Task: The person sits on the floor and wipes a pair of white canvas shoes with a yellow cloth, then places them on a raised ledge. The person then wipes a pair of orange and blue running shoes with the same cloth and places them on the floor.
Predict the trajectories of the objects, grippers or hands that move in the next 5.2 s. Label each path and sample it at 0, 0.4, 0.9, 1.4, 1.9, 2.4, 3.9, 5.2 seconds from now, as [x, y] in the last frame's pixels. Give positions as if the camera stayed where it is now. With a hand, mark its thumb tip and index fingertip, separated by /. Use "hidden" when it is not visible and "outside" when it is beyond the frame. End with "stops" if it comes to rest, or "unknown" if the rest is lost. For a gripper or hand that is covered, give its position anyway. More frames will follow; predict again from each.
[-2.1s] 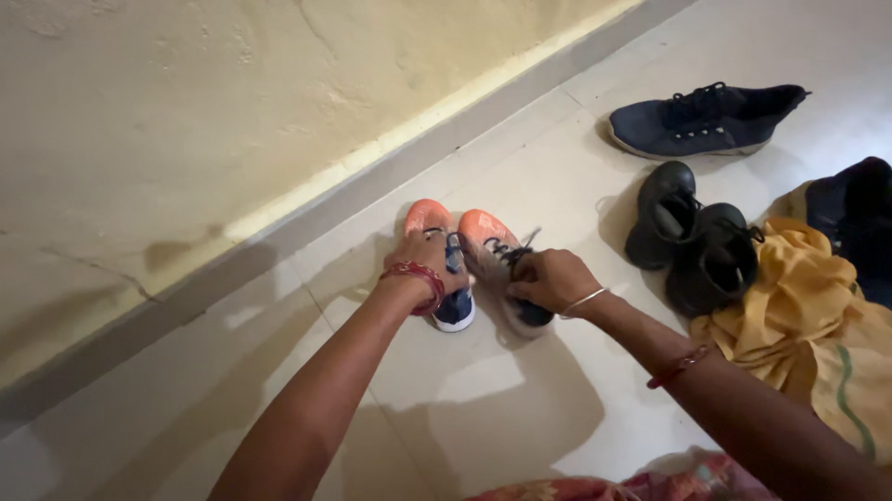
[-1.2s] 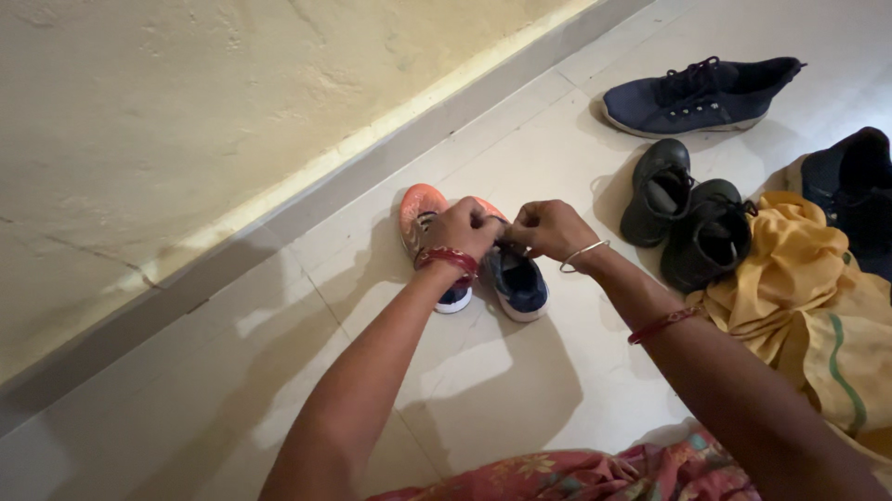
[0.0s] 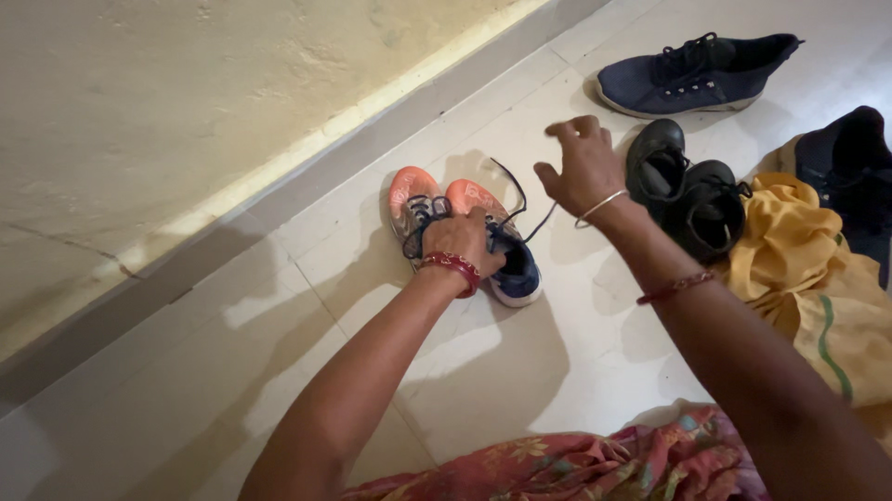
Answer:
orange and blue running shoe: [420, 225] [420, 225] [420, 225] [420, 225] [420, 225] [335, 256] [397, 230] [425, 238]
orange and blue running shoe: [498, 242] [491, 239] [495, 235] [484, 228] [490, 239] stops
left hand: [501, 260]/[477, 223] [486, 252]/[470, 214] [474, 237]/[472, 216] [454, 216]/[448, 205] [398, 238]/[393, 230] [397, 242]/[395, 223] [427, 240]/[390, 190] [427, 202]/[420, 204]
right hand: [541, 168]/[554, 131] [501, 243]/[503, 202] [520, 225]/[533, 203] [494, 228]/[507, 217] [450, 213]/[448, 201] [406, 220]/[408, 213] [432, 237]/[427, 185] [434, 215]/[437, 213]

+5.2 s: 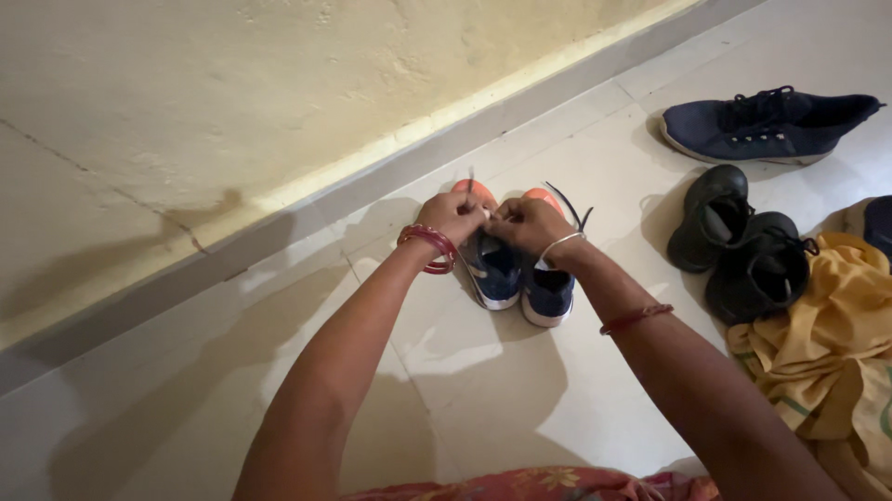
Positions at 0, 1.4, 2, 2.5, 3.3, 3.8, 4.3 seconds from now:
orange and blue running shoe: [486, 246] [425, 244] stops
orange and blue running shoe: [546, 260] [546, 260] [552, 261] [482, 281] [473, 272] [471, 276] [465, 282]
yellow cloth: [825, 348] [891, 387] [839, 422] [725, 361] [683, 333] [673, 342] [672, 343]
left hand: [486, 213]/[477, 215] [623, 265]/[628, 252] [566, 285]/[557, 241] [454, 275]/[448, 257] [465, 278]/[451, 254] [458, 273]/[468, 264] [457, 273]/[454, 248]
right hand: [493, 226]/[494, 225] [802, 297]/[854, 271] [674, 304]/[685, 305] [597, 226]/[606, 206] [593, 229]/[601, 205] [567, 242]/[577, 223] [536, 227]/[545, 204]

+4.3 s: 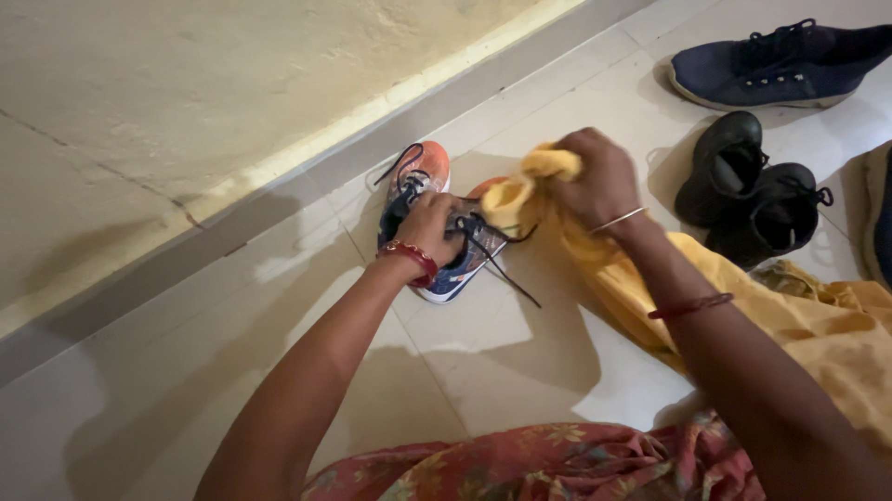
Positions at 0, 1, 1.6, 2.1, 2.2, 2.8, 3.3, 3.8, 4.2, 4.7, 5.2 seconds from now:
orange and blue running shoe: [467, 244] [513, 253] [513, 253] [528, 241] [528, 244] [516, 249] [515, 242] [512, 245] [500, 258] [470, 216] [492, 199]
yellow cloth: [683, 292] [679, 305] [705, 307] [702, 303] [706, 311] [700, 313] [700, 311] [699, 312] [700, 305] [706, 294] [708, 309]
left hand: [458, 234]/[456, 209] [479, 214]/[482, 171] [493, 233]/[479, 234] [525, 201]/[541, 208] [538, 209]/[534, 217] [529, 230]/[517, 221] [483, 219]/[514, 203] [454, 222]/[457, 138] [483, 249]/[486, 237] [461, 179]/[462, 160] [472, 207]/[472, 198]
right hand: [540, 183]/[549, 159] [595, 176]/[593, 156] [646, 170]/[657, 137] [641, 169]/[642, 130] [629, 189]/[620, 154] [634, 193]/[629, 168] [633, 195]/[629, 167] [621, 194]/[620, 160] [529, 268]/[509, 214] [496, 233]/[491, 174] [549, 211]/[555, 163]

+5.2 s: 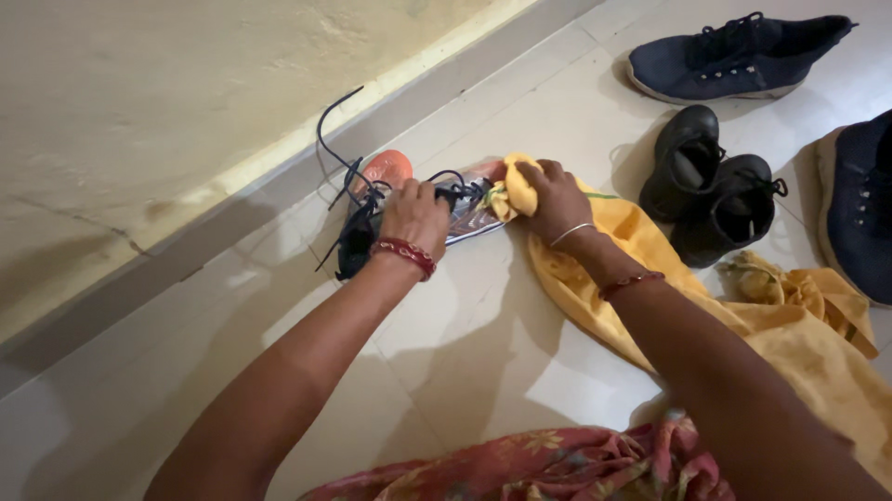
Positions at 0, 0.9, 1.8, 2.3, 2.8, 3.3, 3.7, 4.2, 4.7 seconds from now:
orange and blue running shoe: [456, 210] [471, 213] [469, 224] [473, 231] [481, 223] [469, 234] [479, 192] outside outside
yellow cloth: [683, 313] [676, 313] [684, 312] [698, 322] [697, 334] [697, 329] [677, 331] [748, 247] [716, 263]
left hand: [435, 220]/[435, 210] [460, 163]/[466, 189] [452, 167]/[462, 183] [462, 195]/[457, 202] [473, 200]/[453, 206] [466, 193]/[455, 209] [452, 157]/[446, 178] outside unknown
right hand: [517, 217]/[520, 167] [570, 145]/[566, 108] [499, 211]/[492, 180] [484, 199]/[486, 166] [543, 221]/[548, 188] [478, 259]/[474, 192] [557, 170]/[565, 131] outside unknown

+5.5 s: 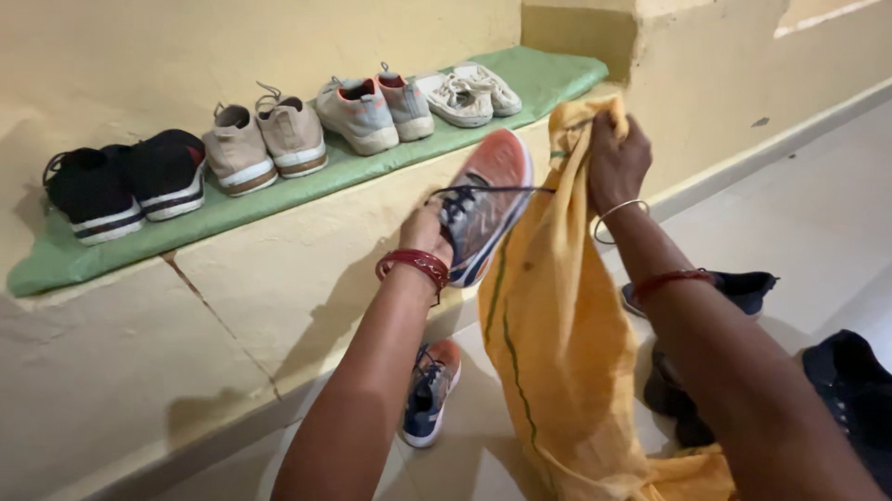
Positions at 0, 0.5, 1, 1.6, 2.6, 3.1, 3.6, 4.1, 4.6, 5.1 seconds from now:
orange and blue running shoe: [481, 206] [441, 138] [492, 168] [473, 235] [466, 229] [483, 274] [487, 280] [499, 285] [516, 331] [500, 364]
yellow cloth: [560, 334] [507, 363] [526, 338] [548, 357] [552, 342] [531, 362] [557, 341] [574, 389] [620, 444] [607, 467]
left hand: [436, 195]/[448, 191] [424, 182]/[437, 180] [458, 169]/[469, 179] [451, 181]/[478, 196] [451, 184]/[449, 185] [471, 198]/[486, 232] [483, 209]/[497, 242] [496, 216]/[505, 253] [488, 320]/[495, 324] [475, 314]/[469, 323]
right hand: [598, 113]/[596, 115] [467, 226]/[478, 185] [557, 124]/[567, 103] [492, 219]/[491, 183] [520, 197]/[536, 155] [500, 187]/[503, 185] [557, 167]/[555, 167] [541, 214]/[555, 233] [601, 330]/[604, 324] [582, 362]/[575, 348]

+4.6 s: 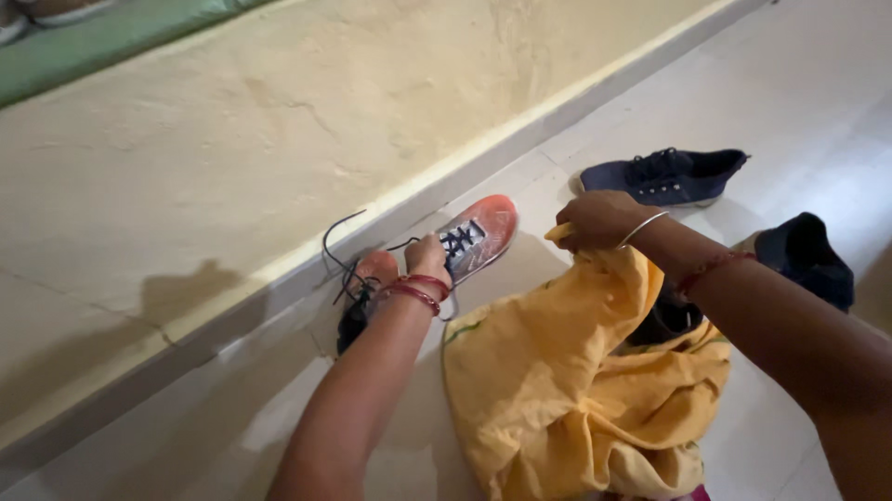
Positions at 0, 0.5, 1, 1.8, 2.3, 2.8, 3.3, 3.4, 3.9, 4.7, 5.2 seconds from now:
orange and blue running shoe: [466, 244] [446, 289] [439, 277] [436, 284] [419, 293] [418, 293] [430, 292] [433, 293] [435, 296] stops
yellow cloth: [578, 376] [562, 394] [546, 357] [543, 360] [510, 345] [529, 362] [519, 341] [518, 337] [520, 324] [554, 346] [550, 369]
left hand: [433, 234]/[441, 237] [412, 234]/[406, 244] [412, 275]/[432, 263] [421, 206]/[426, 202] [447, 185]/[448, 165] [446, 181]/[443, 159] [446, 239]/[446, 235] [452, 238]/[447, 228] [445, 257]/[446, 262] [433, 268]/[409, 282] [432, 274]/[429, 278]
right hand: [564, 248]/[567, 238] [540, 281]/[532, 265] [442, 299]/[451, 294] [505, 265]/[518, 248] [434, 203]/[459, 187] [427, 260]/[444, 240] [458, 190]/[466, 185] [467, 175]/[474, 169] [494, 145]/[497, 136] [517, 207]/[536, 177] [469, 291]/[463, 260]

